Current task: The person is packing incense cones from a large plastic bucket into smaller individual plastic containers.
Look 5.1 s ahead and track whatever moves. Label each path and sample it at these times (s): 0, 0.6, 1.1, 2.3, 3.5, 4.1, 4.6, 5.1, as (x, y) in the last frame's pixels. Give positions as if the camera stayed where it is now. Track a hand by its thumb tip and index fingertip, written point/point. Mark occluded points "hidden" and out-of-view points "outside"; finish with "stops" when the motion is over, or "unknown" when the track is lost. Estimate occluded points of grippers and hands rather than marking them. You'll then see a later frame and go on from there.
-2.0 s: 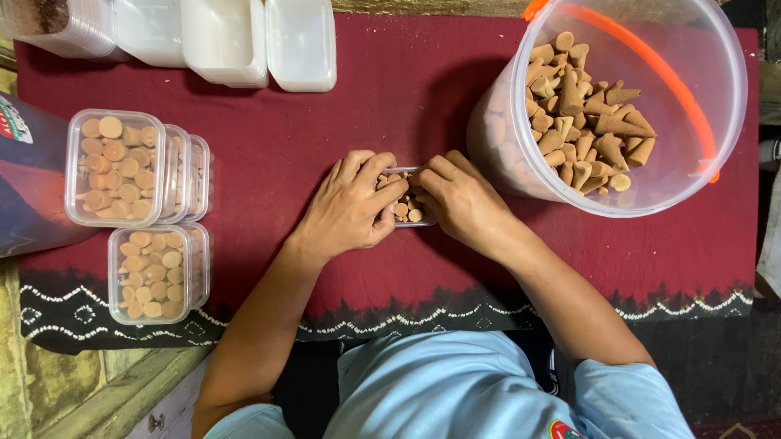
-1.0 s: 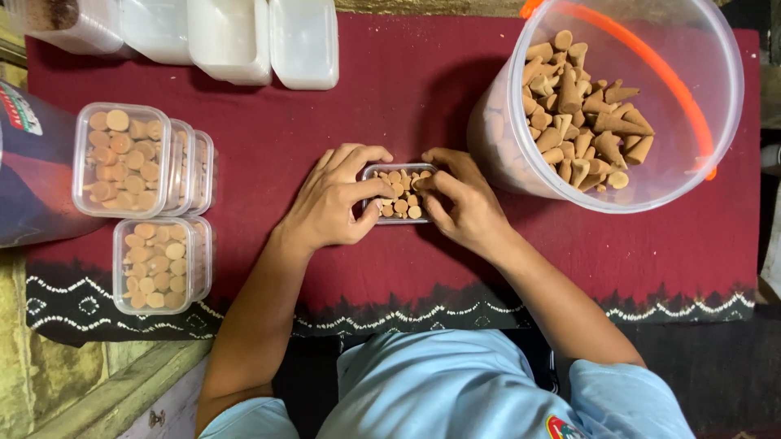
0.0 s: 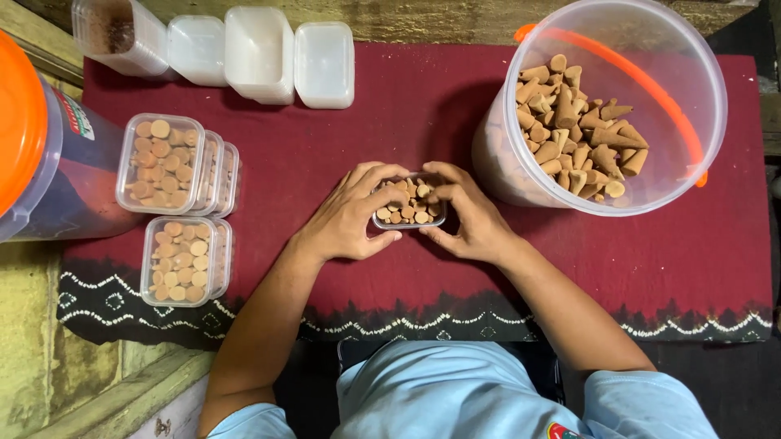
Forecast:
left hand: (397, 240)/(408, 206) (388, 229)/(391, 190) (387, 229)/(393, 188) (399, 215)/(402, 180) (386, 214)/(402, 175) (392, 216)/(409, 178) (395, 217)/(410, 189) (382, 231)/(392, 170)
right hand: (419, 229)/(426, 200) (419, 220)/(420, 188) (421, 222)/(397, 199) (425, 221)/(432, 181) (430, 219)/(414, 184) (424, 220)/(417, 185) (425, 217)/(432, 185) (418, 222)/(420, 178)

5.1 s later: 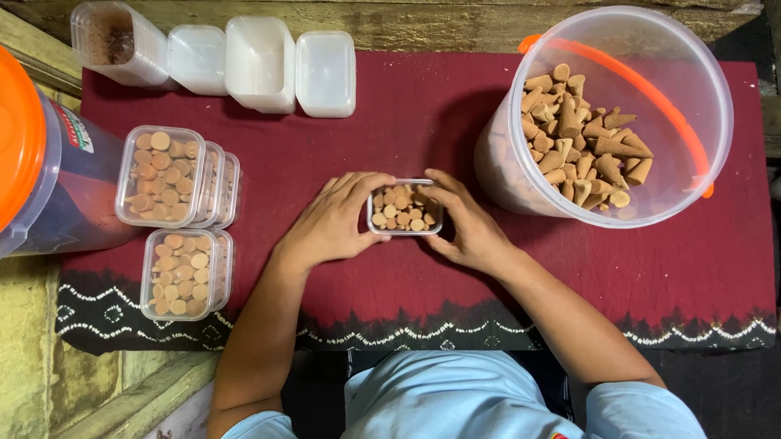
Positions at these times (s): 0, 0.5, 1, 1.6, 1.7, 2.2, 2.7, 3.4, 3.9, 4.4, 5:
clear rectangular plastic lid: (325, 72) (325, 72) (328, 75) (380, 104) (389, 132) (430, 198) (435, 211) (442, 235) (432, 228) (410, 210) (403, 207)
left hand: (385, 241)/(395, 181) (328, 150)/(342, 135) (329, 109)/(328, 112) (322, 114)/(319, 114) (326, 129)/(328, 130) (392, 183)/(393, 158) (407, 211)/(419, 185) (415, 218)/(431, 197) (400, 222)/(405, 194) (381, 201)/(388, 183) (371, 189)/(374, 182)
right hand: (422, 232)/(423, 189) (456, 211)/(439, 174) (455, 209)/(441, 182) (460, 213)/(453, 184) (462, 214)/(461, 180) (456, 211)/(472, 160) (470, 205)/(470, 162) (446, 220)/(453, 175) (453, 206)/(452, 194) (441, 213)/(440, 180) (437, 211)/(434, 174)

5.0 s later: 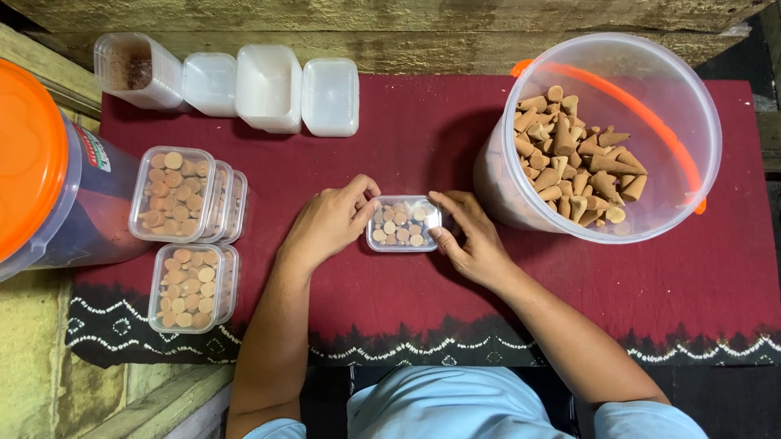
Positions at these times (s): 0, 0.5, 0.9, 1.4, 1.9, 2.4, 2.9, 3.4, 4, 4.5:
small clear plastic container of incense cones: (403, 226) (402, 225) (404, 224) (403, 224) (423, 213) (418, 214) (425, 224) (424, 218) (415, 221) (416, 217)
clear rectangular plastic lid: (403, 223) (402, 223) (404, 222) (403, 222) (423, 200) (418, 197) (426, 206) (425, 201) (418, 204) (417, 202)
left hand: (372, 206)/(375, 199) (371, 210)/(391, 193) (387, 260)/(395, 187) (393, 238)/(405, 184) (404, 246)/(410, 186) (402, 244)/(409, 192) (393, 275)/(392, 162) (397, 240)/(410, 197) (393, 241)/(400, 196) (399, 261)/(403, 172)
right hand: (436, 227)/(433, 192) (438, 226)/(424, 190) (422, 243)/(422, 190) (415, 257)/(402, 212) (442, 233)/(448, 181) (433, 233)/(453, 188) (439, 249)/(456, 207) (435, 252)/(472, 186) (429, 243)/(447, 205) (438, 237)/(448, 203)

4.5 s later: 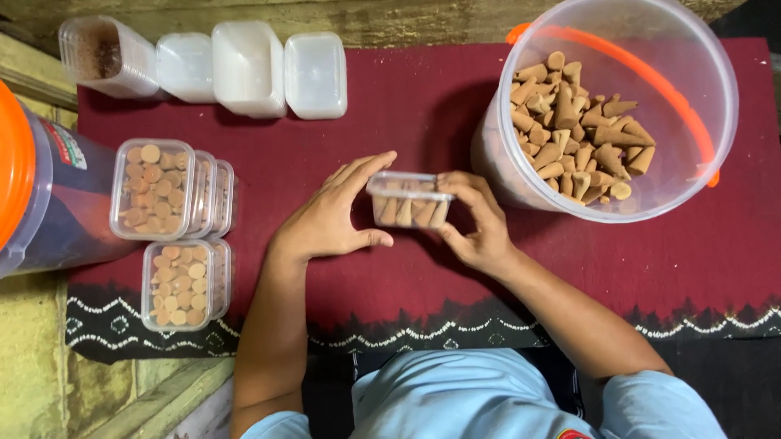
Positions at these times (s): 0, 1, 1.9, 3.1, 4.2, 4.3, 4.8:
small clear plastic container of incense cones: (410, 201) (410, 201) (414, 155) (409, 193) (411, 207) (405, 190) (409, 196)
clear rectangular plastic lid: (410, 185) (409, 184) (414, 132) (409, 190) (411, 198) (405, 182) (409, 184)
left hand: (393, 248)/(393, 154) (400, 231)/(400, 183) (413, 187)/(395, 126) (337, 172)/(374, 133) (353, 187)/(380, 156) (352, 174)/(360, 156) (343, 189)/(363, 146)
right hand: (433, 222)/(442, 186) (430, 222)/(443, 174) (421, 176)/(449, 117) (429, 186)/(436, 134) (460, 201)/(434, 143) (442, 186)/(428, 137) (432, 214)/(454, 160)

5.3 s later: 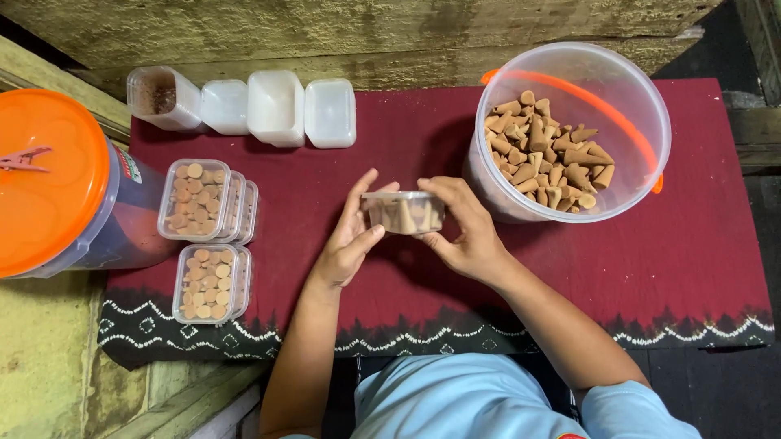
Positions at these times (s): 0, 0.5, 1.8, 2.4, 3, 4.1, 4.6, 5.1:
clear rectangular plastic lid: (402, 196) (406, 196) (414, 200) (405, 189) (407, 213) (406, 205) (410, 219) (411, 223)
left hand: (382, 229)/(373, 173) (389, 238)/(392, 196) (401, 230)/(403, 207) (401, 226)/(407, 195) (377, 210)/(381, 174) (374, 204)/(378, 169) (377, 226)/(379, 182) (398, 255)/(388, 208)
right hand: (416, 232)/(422, 183) (413, 232)/(418, 191) (422, 238)/(432, 206) (431, 223)/(427, 168) (430, 195)/(411, 171) (434, 242)/(439, 166) (426, 249)/(440, 173) (445, 249)/(426, 190)

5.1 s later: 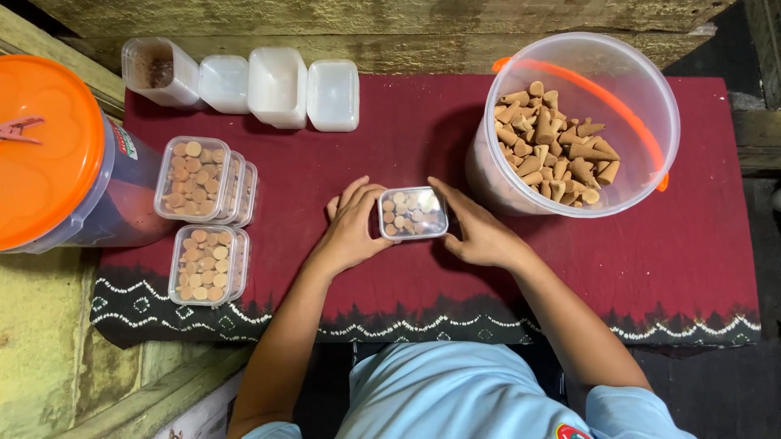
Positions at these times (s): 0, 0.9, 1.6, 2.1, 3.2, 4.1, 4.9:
small clear plastic container of incense cones: (412, 213) (413, 212) (414, 215) (412, 214) (407, 220) (395, 224) (419, 217)
clear rectangular plastic lid: (412, 212) (413, 208) (415, 210) (413, 209) (451, 222) (476, 222) (482, 223)
left hand: (397, 243)/(389, 196) (399, 238)/(388, 208) (399, 239)/(390, 207) (403, 239)/(394, 209) (388, 250)/(388, 202) (379, 257)/(379, 199) (522, 77)/(513, 39)
right hand: (446, 240)/(430, 179) (381, 205)/(389, 194) (376, 206)/(390, 201) (375, 231)/(387, 221) (429, 228)/(427, 218) (444, 230)/(428, 201) (567, 120)/(553, 111)

